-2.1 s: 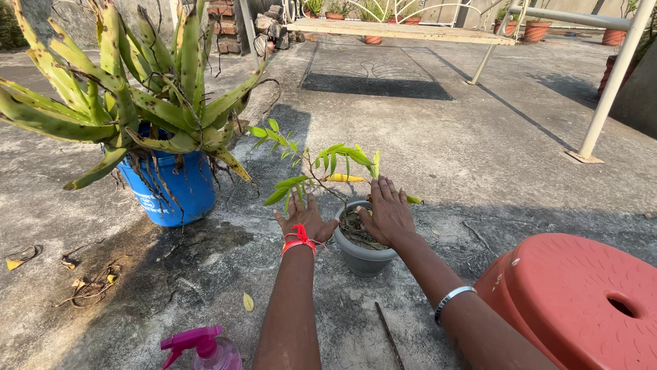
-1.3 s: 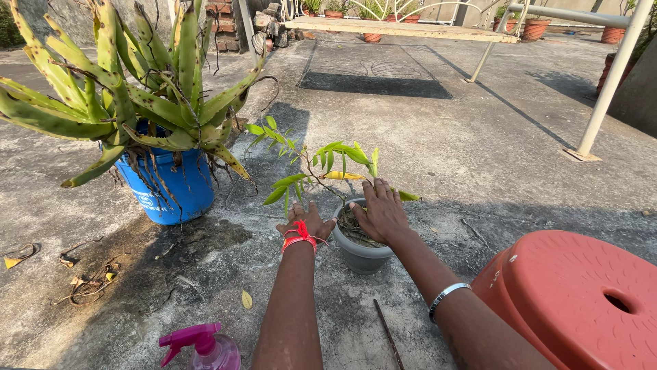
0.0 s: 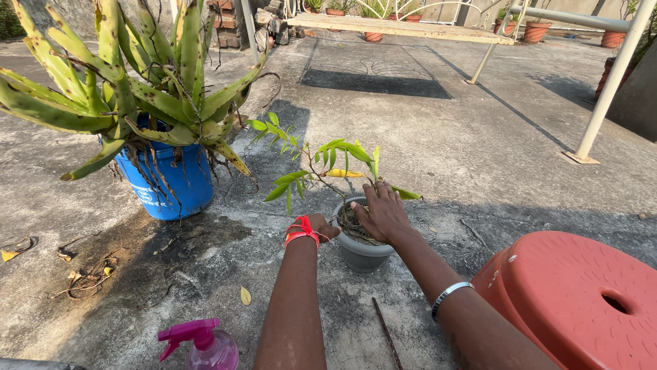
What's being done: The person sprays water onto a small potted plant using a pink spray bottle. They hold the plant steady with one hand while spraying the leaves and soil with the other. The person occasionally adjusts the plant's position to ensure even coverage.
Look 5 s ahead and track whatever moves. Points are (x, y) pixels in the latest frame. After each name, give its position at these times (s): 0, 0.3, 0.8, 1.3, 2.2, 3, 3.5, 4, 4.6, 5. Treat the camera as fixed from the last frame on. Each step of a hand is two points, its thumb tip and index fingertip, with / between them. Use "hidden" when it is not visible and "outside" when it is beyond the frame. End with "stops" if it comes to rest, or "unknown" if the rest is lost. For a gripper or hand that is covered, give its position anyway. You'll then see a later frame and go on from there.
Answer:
pink spray bottle: (209, 346) (209, 346) (209, 346) (209, 346) (220, 356) (379, 266) (398, 255) (465, 236) (452, 261) (467, 256)
left hand: (340, 233)/(324, 237) (336, 234)/(320, 237) (338, 210)/(318, 184) (325, 244)/(309, 225) (228, 320)/(216, 315) (377, 216)/(366, 216) (390, 183)/(386, 178) (334, 229)/(318, 235) (398, 187)/(389, 189) (370, 188)/(369, 188)
right hand: (353, 204)/(368, 185) (355, 204)/(369, 186) (352, 202)/(369, 171) (360, 208)/(371, 182) (347, 247)/(350, 243) (386, 254)/(379, 244) (388, 230)/(376, 212) (441, 206)/(434, 192) (423, 239)/(407, 220) (440, 235)/(425, 215)

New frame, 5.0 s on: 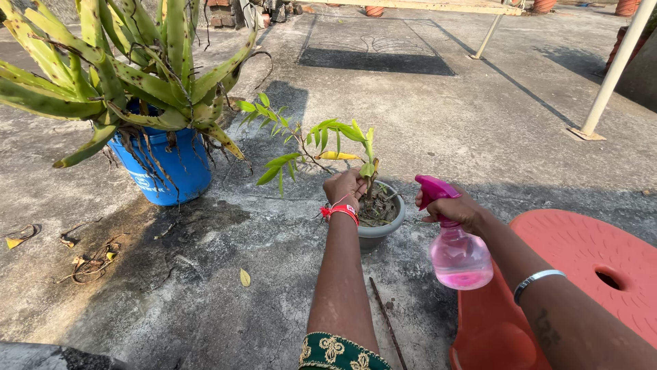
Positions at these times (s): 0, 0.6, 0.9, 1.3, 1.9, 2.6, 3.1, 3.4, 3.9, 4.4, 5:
pink spray bottle: (454, 235) (429, 232) (430, 235) (420, 231) (421, 233) (416, 215) (425, 223) (428, 223) (434, 226) (429, 231) (423, 228)
left hand: (362, 169)/(360, 170) (361, 179)/(354, 179) (353, 183)/(350, 174) (353, 182)/(350, 172) (361, 179)/(357, 169) (369, 180)/(366, 170) (368, 185)/(365, 174) (369, 185)/(367, 174) (369, 185)/(369, 174) (367, 184)/(369, 171) (360, 193)/(359, 177)
right hand: (430, 215)/(416, 196) (403, 210)/(393, 198) (404, 212)/(393, 201) (401, 206)/(390, 195) (403, 210)/(390, 196) (409, 192)/(400, 173) (412, 195)/(397, 178) (413, 197)/(399, 180) (414, 199)/(405, 190) (403, 209)/(392, 194) (398, 198)/(393, 189)

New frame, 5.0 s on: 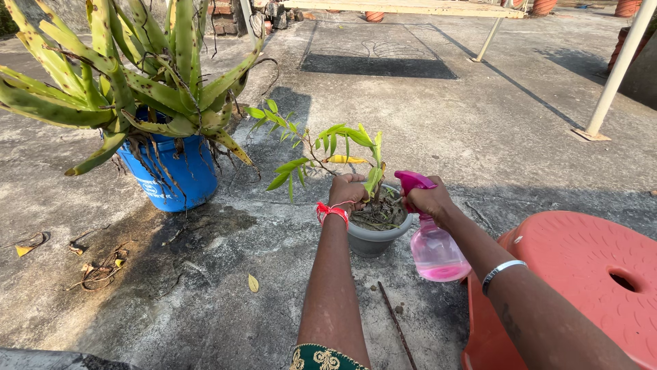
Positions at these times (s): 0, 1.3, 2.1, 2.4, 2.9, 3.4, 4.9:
pink spray bottle: (431, 230) (393, 259) (354, 254) (353, 251) (286, 230) (316, 257) (336, 253)
left hand: (367, 196)/(365, 180) (354, 234)/(350, 215) (373, 242)/(370, 206) (367, 229)/(359, 201) (324, 197)/(311, 190) (345, 222)/(340, 224) (349, 222)/(353, 223)
right hand: (405, 201)/(399, 192) (377, 215)/(384, 205) (327, 206)/(368, 203) (318, 218)/(363, 196) (400, 221)/(393, 187) (404, 224)/(392, 212) (409, 221)/(393, 201)

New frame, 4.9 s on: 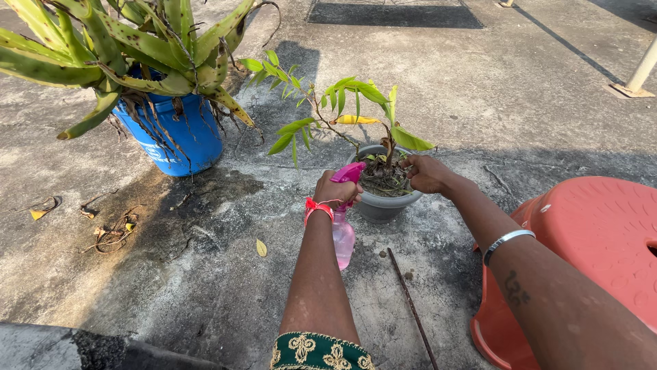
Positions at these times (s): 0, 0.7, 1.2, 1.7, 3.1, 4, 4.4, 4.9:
pink spray bottle: (341, 221) (354, 226) (353, 222) (353, 214) (362, 212) (340, 215) stops
left hand: (356, 189)/(359, 190) (369, 191)/(372, 195) (360, 185)/(357, 184) (363, 177)/(368, 174) (369, 173)/(370, 164) (348, 169)/(344, 168) (345, 173)/(343, 176) (350, 170)/(339, 172)
right hand: (420, 187)/(404, 166) (423, 185)/(404, 168) (423, 181)/(409, 166) (424, 181)/(404, 156) (439, 187)/(420, 159) (428, 183)/(411, 167) (422, 186)/(403, 163) (418, 185)/(401, 163)

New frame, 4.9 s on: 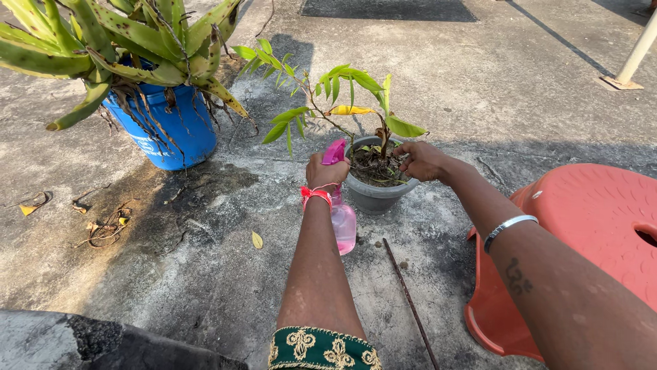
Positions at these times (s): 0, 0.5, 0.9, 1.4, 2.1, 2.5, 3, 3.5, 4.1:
pink spray bottle: (338, 206) (340, 202) (343, 202) (343, 201) (333, 205) (338, 202) (352, 198) (363, 203) (358, 199)
left hand: (344, 160)/(334, 163) (348, 165)/(349, 159) (354, 160)/(349, 159) (348, 163)/(350, 156) (336, 165)/(336, 167) (349, 163)/(348, 158) (364, 155)/(361, 154) (372, 160)/(372, 158) (367, 158)/(365, 155)
right hand: (411, 175)/(395, 153) (413, 173)/(396, 152) (410, 170)/(397, 130) (415, 168)/(397, 138) (418, 172)/(397, 144) (414, 171)/(395, 144) (410, 166)/(406, 140) (418, 162)/(411, 132) (415, 173)/(397, 152)

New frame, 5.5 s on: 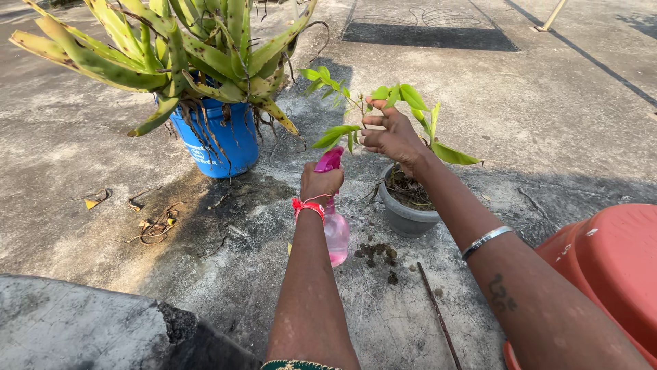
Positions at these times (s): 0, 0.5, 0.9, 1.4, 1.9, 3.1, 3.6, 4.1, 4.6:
pink spray bottle: (332, 216) (296, 191) (278, 211) (304, 205) (328, 171) (357, 208) (369, 225) (375, 226) (372, 232)
left hand: (337, 171)/(321, 170) (305, 148)/(312, 135) (299, 166)/(292, 169) (315, 155)/(318, 159) (342, 114)/(349, 110) (377, 167)/(375, 160) (384, 190)/(384, 192) (388, 191)/(386, 188) (384, 199)/(381, 200)
right hand: (365, 142)/(369, 101) (370, 131)/(363, 108) (368, 167)/(349, 134) (373, 169)/(355, 143) (394, 126)/(388, 89) (407, 163)/(396, 146) (448, 203)/(426, 179) (446, 207)/(432, 189) (455, 211)/(432, 191)

